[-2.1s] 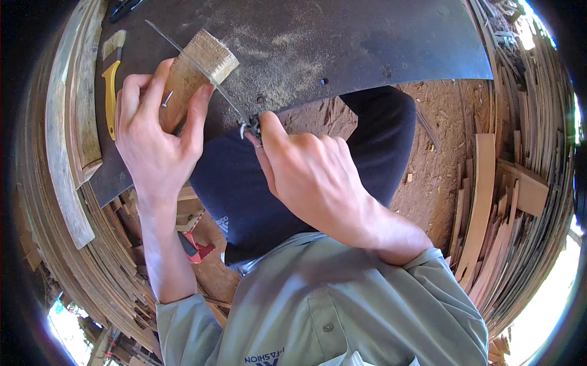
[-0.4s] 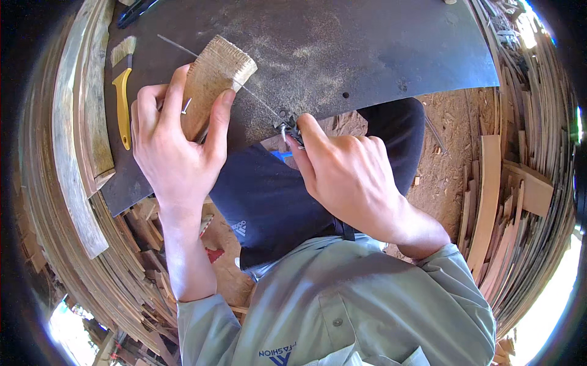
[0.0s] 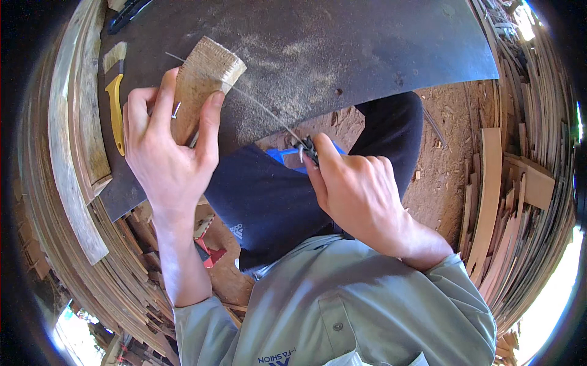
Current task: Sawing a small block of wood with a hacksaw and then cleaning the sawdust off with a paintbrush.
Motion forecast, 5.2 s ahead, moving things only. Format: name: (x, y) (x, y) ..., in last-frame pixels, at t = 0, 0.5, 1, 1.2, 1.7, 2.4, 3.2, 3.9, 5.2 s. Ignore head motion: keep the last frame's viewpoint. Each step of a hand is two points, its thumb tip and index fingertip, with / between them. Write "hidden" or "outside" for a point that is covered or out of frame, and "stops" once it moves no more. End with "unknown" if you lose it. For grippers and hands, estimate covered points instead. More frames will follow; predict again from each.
small wooden block with a nail: (204, 87) (199, 81) (203, 76) (202, 80) (104, 77) (147, 146) (147, 165) (140, 140) (129, 120)
hand saw with dark wrapped handle: (303, 145) (295, 121) (424, 154) (434, 119) (447, 39) outside outside outside outside
yellow-handled paintbrush: (114, 89) (114, 89) (114, 89) (114, 89) (114, 89) (114, 89) (86, 87) (146, 49) (240, 53)
left hand: (218, 96)/(181, 70) (212, 90)/(177, 67) (212, 92)/(175, 67) (215, 94)/(178, 70) (122, 89)/(90, 79) (161, 151)/(126, 140) (171, 188)/(113, 173) (149, 179)/(109, 162) (103, 167)/(86, 142)
right hand: (302, 158)/(319, 152) (296, 148)/(312, 140) (403, 173)/(411, 166) (418, 140)/(426, 134) (454, 63)/(466, 49) (391, 8)/outside (98, 83)/(84, 87) (140, 76)/(158, 71) (270, 31)/(246, 10)

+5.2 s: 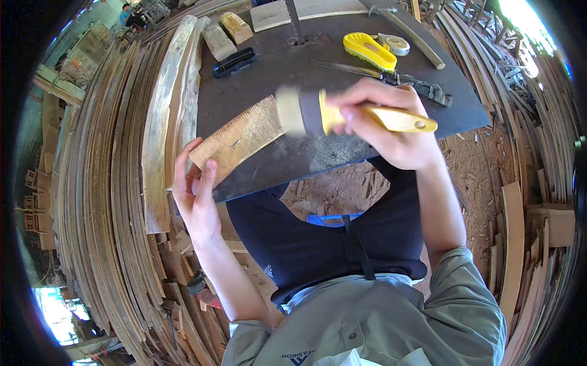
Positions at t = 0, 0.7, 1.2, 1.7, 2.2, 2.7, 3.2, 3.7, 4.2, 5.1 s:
small wooden block with a nail: (238, 140) (248, 138) (260, 130) (212, 135) (217, 147) (209, 151) stops
hand saw with dark wrapped handle: (390, 78) (390, 78) (390, 78) (390, 78) (390, 78) (390, 78) (390, 78) (390, 78) (393, 61) (390, 58)
yellow-handled paintbrush: (338, 113) (346, 125) (290, 148) (328, 114) (346, 144) (304, 178) (510, 152) (483, 120) (422, 66) (460, 95)
left hand: (209, 160)/(196, 141) (221, 162)/(199, 138) (241, 167)/(214, 144) (200, 167)/(176, 153) (202, 172)/(182, 161) (194, 172)/(181, 167) stops
right hand: (346, 107)/(338, 97) (356, 110)/(347, 104) (317, 135)/(297, 124) (327, 115)/(314, 106) (346, 145)/(345, 142) (311, 184)/(321, 175) (507, 149)/(505, 144) (491, 119)/(485, 116) (421, 68)/(423, 66) (461, 100)/(460, 94)

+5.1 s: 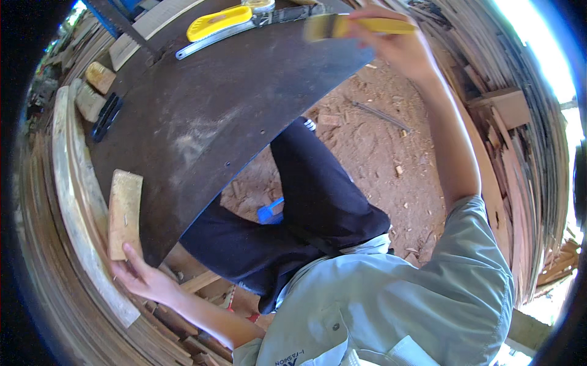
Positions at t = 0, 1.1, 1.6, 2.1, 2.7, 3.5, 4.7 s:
small wooden block with a nail: (125, 214) (129, 210) (122, 212) (123, 209) (124, 206) (123, 207) (131, 264)
yellow-handled paintbrush: (349, 27) (324, 13) (180, 97) (341, 19) (364, 51) (324, 78) (420, 37)
left hand: (122, 247)/(117, 243) (128, 245)/(116, 243) (123, 245)/(113, 250) (130, 237)/(111, 243) (131, 235)/(112, 241) (130, 238)/(114, 241) (142, 302)/(121, 305)
right hand: (352, 31)/(348, 26) (329, 17)/(325, 11) (174, 106)/(177, 97) (349, 23)/(343, 18) (368, 49)/(369, 52) (331, 91)/(324, 81) (417, 38)/(415, 37)

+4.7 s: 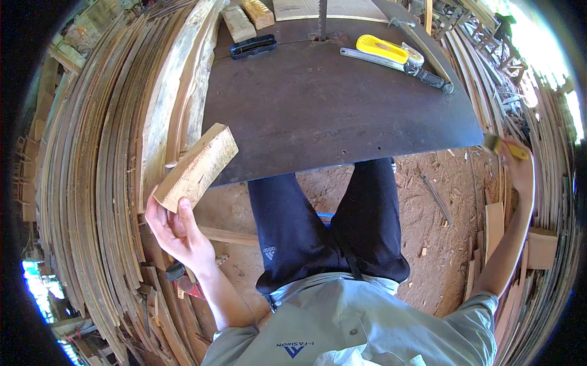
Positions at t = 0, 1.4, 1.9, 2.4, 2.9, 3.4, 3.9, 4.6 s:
small wooden block with a nail: (196, 167) (276, 103) (244, 140) (271, 145) (231, 204) (220, 200) (275, 214) (285, 231)
yellow-handled paintbrush: (502, 145) (463, 122) (370, 74) (430, 84) (281, 46) (274, 66) (255, 107) (225, 189)
left hand: (179, 203)/(153, 190) (241, 117)/(209, 86) (213, 158)/(178, 132) (237, 161)/(216, 128) (205, 229)/(179, 207) (200, 222)/(174, 204) (260, 232)/(235, 207) (270, 245)/(247, 219)
right hand: (500, 145)/(498, 143) (465, 126)/(463, 120) (376, 80)/(375, 73) (435, 86)/(433, 82) (279, 41)/(278, 44) (277, 54)/(277, 58) (259, 89)/(253, 90) (233, 176)/(228, 168)

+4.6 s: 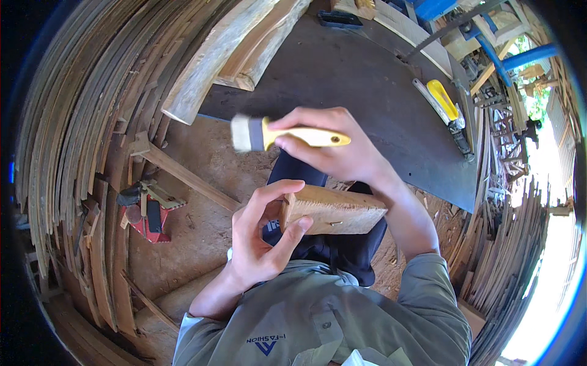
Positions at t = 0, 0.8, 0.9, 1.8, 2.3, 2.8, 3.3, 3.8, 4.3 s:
small wooden block with a nail: (333, 210) (310, 208) (310, 210) (318, 118) (413, 63) (408, 65) (416, 76) (407, 72) (406, 69)
yellow-handled paintbrush: (278, 135) (262, 104) (302, 114) (406, 114) (440, 87) (431, 98) (433, 108) (432, 100) (440, 90)
left hand: (305, 218)/(296, 181) (271, 219)/(259, 183) (275, 220)/(264, 184) (257, 129)/(234, 100) (396, 44)/(397, 32) (383, 66)/(382, 36) (381, 79)/(390, 43) (370, 75)/(379, 41) (365, 73)/(374, 41)
right hand: (296, 129)/(294, 117) (258, 132)/(256, 118) (316, 110)/(313, 97) (410, 115)/(401, 111) (446, 91)/(442, 87) (440, 97)/(434, 92) (445, 101)/(439, 99) (442, 100)/(438, 95) (442, 96)/(439, 90)

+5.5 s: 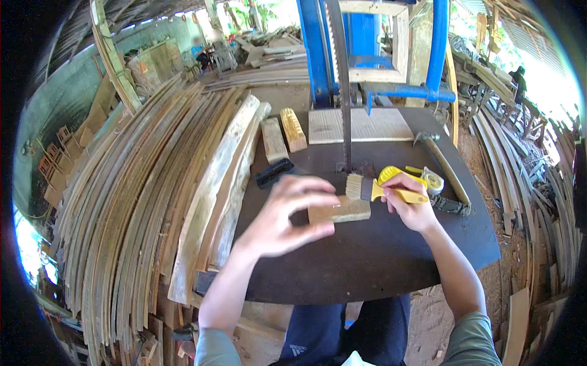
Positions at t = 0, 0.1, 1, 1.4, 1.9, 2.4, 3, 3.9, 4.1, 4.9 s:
small wooden block with a nail: (339, 210) (339, 210) (340, 205) (342, 200) (346, 199) (325, 177) (309, 186) (313, 202) (330, 209) (336, 194)
yellow-handled paintbrush: (382, 191) (383, 186) (385, 190) (377, 193) (373, 185) (389, 189) (397, 195) (528, 253) (505, 231) (358, 205)
left hand: (331, 239)/(330, 209) (338, 317)/(356, 299) (316, 224)/(309, 188) (318, 215)/(314, 181) (319, 215)/(322, 179) (310, 192)/(292, 158) (296, 184)/(278, 157) (306, 192)/(296, 164) (316, 200)/(309, 171) (321, 217)/(319, 181)
right hand: (388, 190)/(387, 188) (389, 186)/(388, 185) (390, 190)/(389, 192) (383, 193)/(377, 194) (380, 195)/(372, 189) (391, 185)/(385, 187) (401, 196)/(403, 193) (522, 254)/(523, 252) (506, 230)/(506, 234) (369, 196)/(366, 198)

